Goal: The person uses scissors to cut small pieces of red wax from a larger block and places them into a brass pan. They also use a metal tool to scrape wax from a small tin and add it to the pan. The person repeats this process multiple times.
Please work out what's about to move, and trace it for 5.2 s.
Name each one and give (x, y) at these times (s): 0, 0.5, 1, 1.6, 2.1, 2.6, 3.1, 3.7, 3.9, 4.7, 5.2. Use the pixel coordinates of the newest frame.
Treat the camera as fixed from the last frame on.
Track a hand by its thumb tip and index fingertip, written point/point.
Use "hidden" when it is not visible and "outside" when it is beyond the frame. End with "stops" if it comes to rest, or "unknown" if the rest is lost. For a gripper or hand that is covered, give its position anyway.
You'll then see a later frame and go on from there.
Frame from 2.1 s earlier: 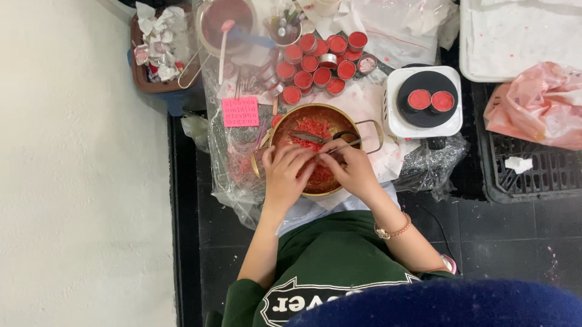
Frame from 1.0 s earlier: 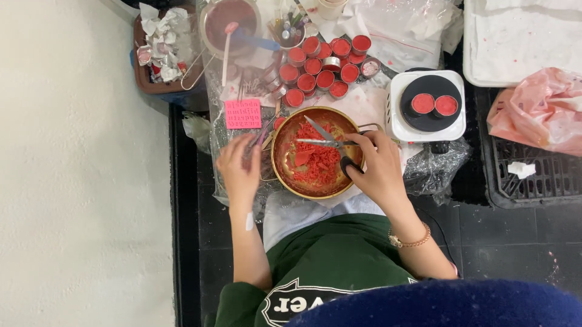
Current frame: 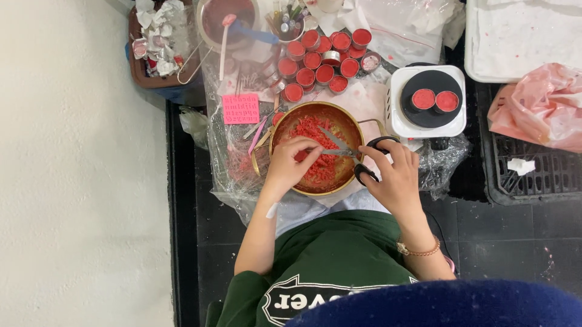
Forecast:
black-handled scissors: (355, 154) (352, 157) (352, 159) (350, 160) (349, 157) (349, 158) (365, 151) (342, 177) (334, 181) stops
red wax disc piece: (301, 156) (301, 156) (301, 156) (301, 156) (301, 156) (301, 156) (303, 152) (307, 147) (311, 146) stops
left hand: (320, 151)/(320, 146) (315, 148)/(315, 140) (316, 153)/(318, 156) (330, 166)/(328, 159) (315, 148)/(313, 151) (290, 134)/(296, 133) (306, 144)/(305, 132) (307, 156)/(308, 139) (312, 157)/(310, 135) (317, 160)/(308, 144) (316, 155)/(307, 139)
right hand: (362, 173)/(362, 148) (361, 174)/(359, 151) (362, 173)/(359, 155) (363, 172)/(357, 156) (359, 172)/(357, 151) (361, 173)/(357, 153) (372, 169)/(373, 143) (358, 185)/(328, 184) (345, 194)/(321, 187) (325, 193)/(327, 194) (325, 190)/(325, 191)

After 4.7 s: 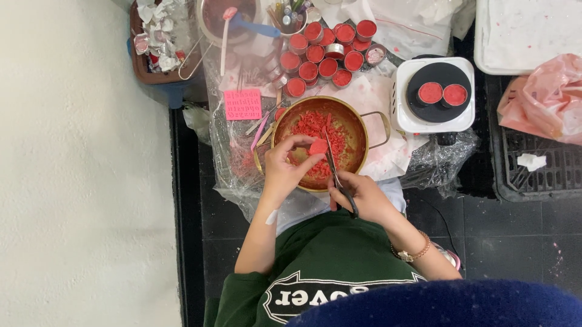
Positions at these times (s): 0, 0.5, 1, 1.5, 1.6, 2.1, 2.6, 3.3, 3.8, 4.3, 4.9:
red wax disc piece: (317, 147) (318, 144) (319, 142) (323, 137) (324, 136) (324, 134) (328, 148) (320, 141) (319, 147) (318, 138) (315, 136)
left hand: (321, 156)/(312, 140) (319, 151)/(311, 135) (319, 151)/(311, 143) (320, 146)/(315, 137) (320, 144)/(315, 136) (321, 139)/(316, 132) (325, 157)/(320, 150) (316, 149)/(312, 141) (319, 154)/(315, 136) (318, 147)/(317, 134) (310, 144)/(307, 135)
right hand: (329, 190)/(330, 190) (329, 187)/(329, 188) (331, 186)/(330, 189) (341, 179)/(337, 188) (341, 176)/(338, 186) (339, 173)/(334, 181) (337, 175)/(328, 186) (342, 175)/(328, 184) (330, 184)/(323, 185) (322, 180)/(325, 184) (320, 180)/(321, 185)

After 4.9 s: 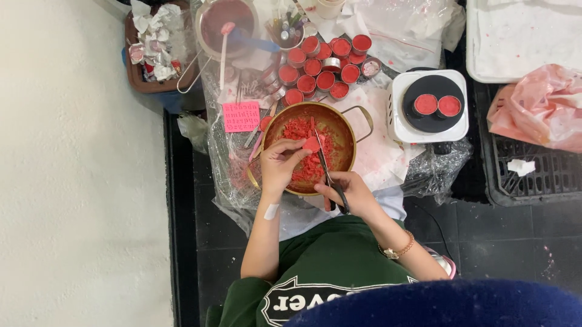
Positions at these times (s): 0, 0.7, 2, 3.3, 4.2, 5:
left hand: (307, 152)/(304, 143) (307, 147)/(303, 141) (316, 158)/(307, 155) (303, 145)/(304, 140) (310, 145)/(310, 136) (305, 150)/(306, 143)
right hand: (317, 187)/(319, 192) (333, 182)/(320, 190) (324, 178)/(314, 197) (326, 182)/(317, 195) (316, 184)/(319, 194) (316, 189)/(320, 198)

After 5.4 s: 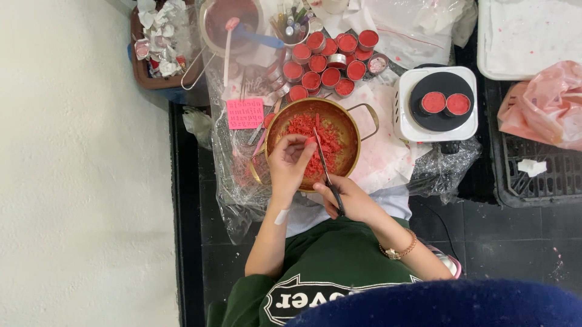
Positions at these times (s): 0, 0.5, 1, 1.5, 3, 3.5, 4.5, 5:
black-handled scissors: (328, 178) (329, 177) (330, 176) (328, 180) (337, 174) (328, 180) (340, 175) (328, 181)
red wax disc piece: (310, 142) (311, 139) (308, 136) (314, 147) (305, 141) (314, 147) (313, 147) (317, 151)
left hand: (312, 146)/(307, 138) (312, 146)/(307, 137) (307, 142)/(298, 129) (312, 153)/(309, 141) (298, 143)/(300, 136) (311, 148)/(311, 142) (312, 153)/(308, 142) (316, 159)/(312, 148)
right hand: (316, 186)/(323, 196) (316, 184)/(321, 195) (323, 182)/(325, 194) (323, 192)/(323, 197) (353, 168)/(337, 195) (321, 190)/(323, 195) (353, 177)/(323, 188) (320, 192)/(318, 196)

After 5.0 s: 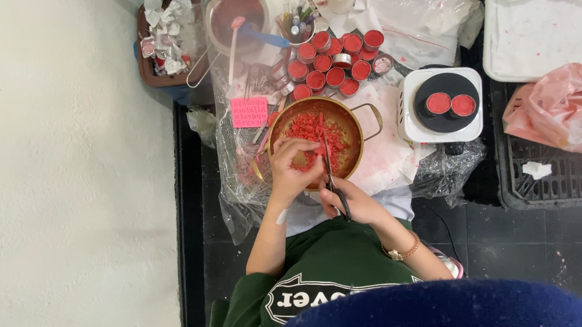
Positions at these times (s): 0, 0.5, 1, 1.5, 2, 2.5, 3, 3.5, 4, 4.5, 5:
black-handled scissors: (331, 180) (330, 180) (332, 179) (331, 182) (330, 181) (330, 183) (330, 179) (340, 176) (365, 166) (364, 171) (332, 179)
brass pan with two handles: (316, 144) (316, 144) (316, 144) (316, 144) (316, 144) (316, 144) (316, 144) (316, 141) (334, 141) (337, 145) (337, 145)
left hand: (319, 158)/(315, 146) (316, 149)/(312, 141) (309, 146)/(304, 132) (308, 135)/(309, 132) (307, 136)/(294, 114) (320, 143)/(322, 147) (320, 148)/(322, 135) (290, 152)/(279, 131) (293, 148)/(283, 132) (260, 159)/(262, 156) (339, 201)/(324, 152)
right hand: (322, 191)/(320, 195) (317, 189)/(323, 197) (342, 179)/(327, 201) (338, 184)/(326, 204) (335, 185)/(325, 202) (335, 191)/(325, 204) (334, 184)/(323, 199) (334, 183)/(333, 194) (379, 187)/(343, 162) (352, 183)/(348, 167) (338, 193)/(329, 161)

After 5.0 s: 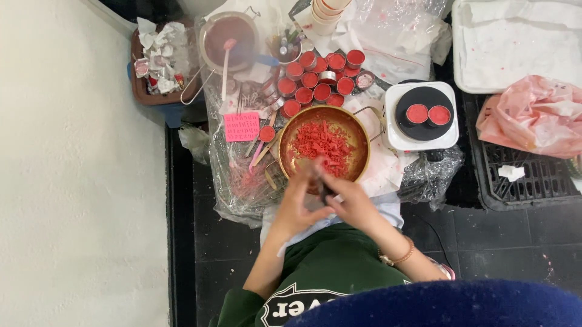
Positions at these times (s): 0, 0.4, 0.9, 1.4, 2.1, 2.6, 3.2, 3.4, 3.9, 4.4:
black-handled scissors: (323, 184) (259, 176) (244, 163) (251, 170) (259, 160) (253, 151) (256, 147) (256, 146) (237, 178) (237, 178)
brass pan with two handles: (324, 150) (324, 150) (324, 150) (324, 150) (324, 150) (324, 150) (324, 150) (332, 150) (336, 157) (335, 159)
left hand: (331, 204)/(315, 158) (283, 183)/(268, 158) (258, 171)/(239, 163) (266, 178)/(241, 170) (275, 173)/(254, 157) (258, 166)/(252, 152) (264, 154)/(259, 147) (267, 150)/(260, 141) (278, 143)/(269, 134) (284, 131)/(282, 126)
right hand: (330, 199)/(320, 168) (323, 189)/(319, 169) (330, 178)/(328, 163) (331, 159)/(327, 146) (342, 172)/(338, 162) (345, 169)/(344, 146) (353, 171)/(336, 158) (354, 172)/(340, 159) (360, 167)/(350, 160) (349, 162)/(348, 142)

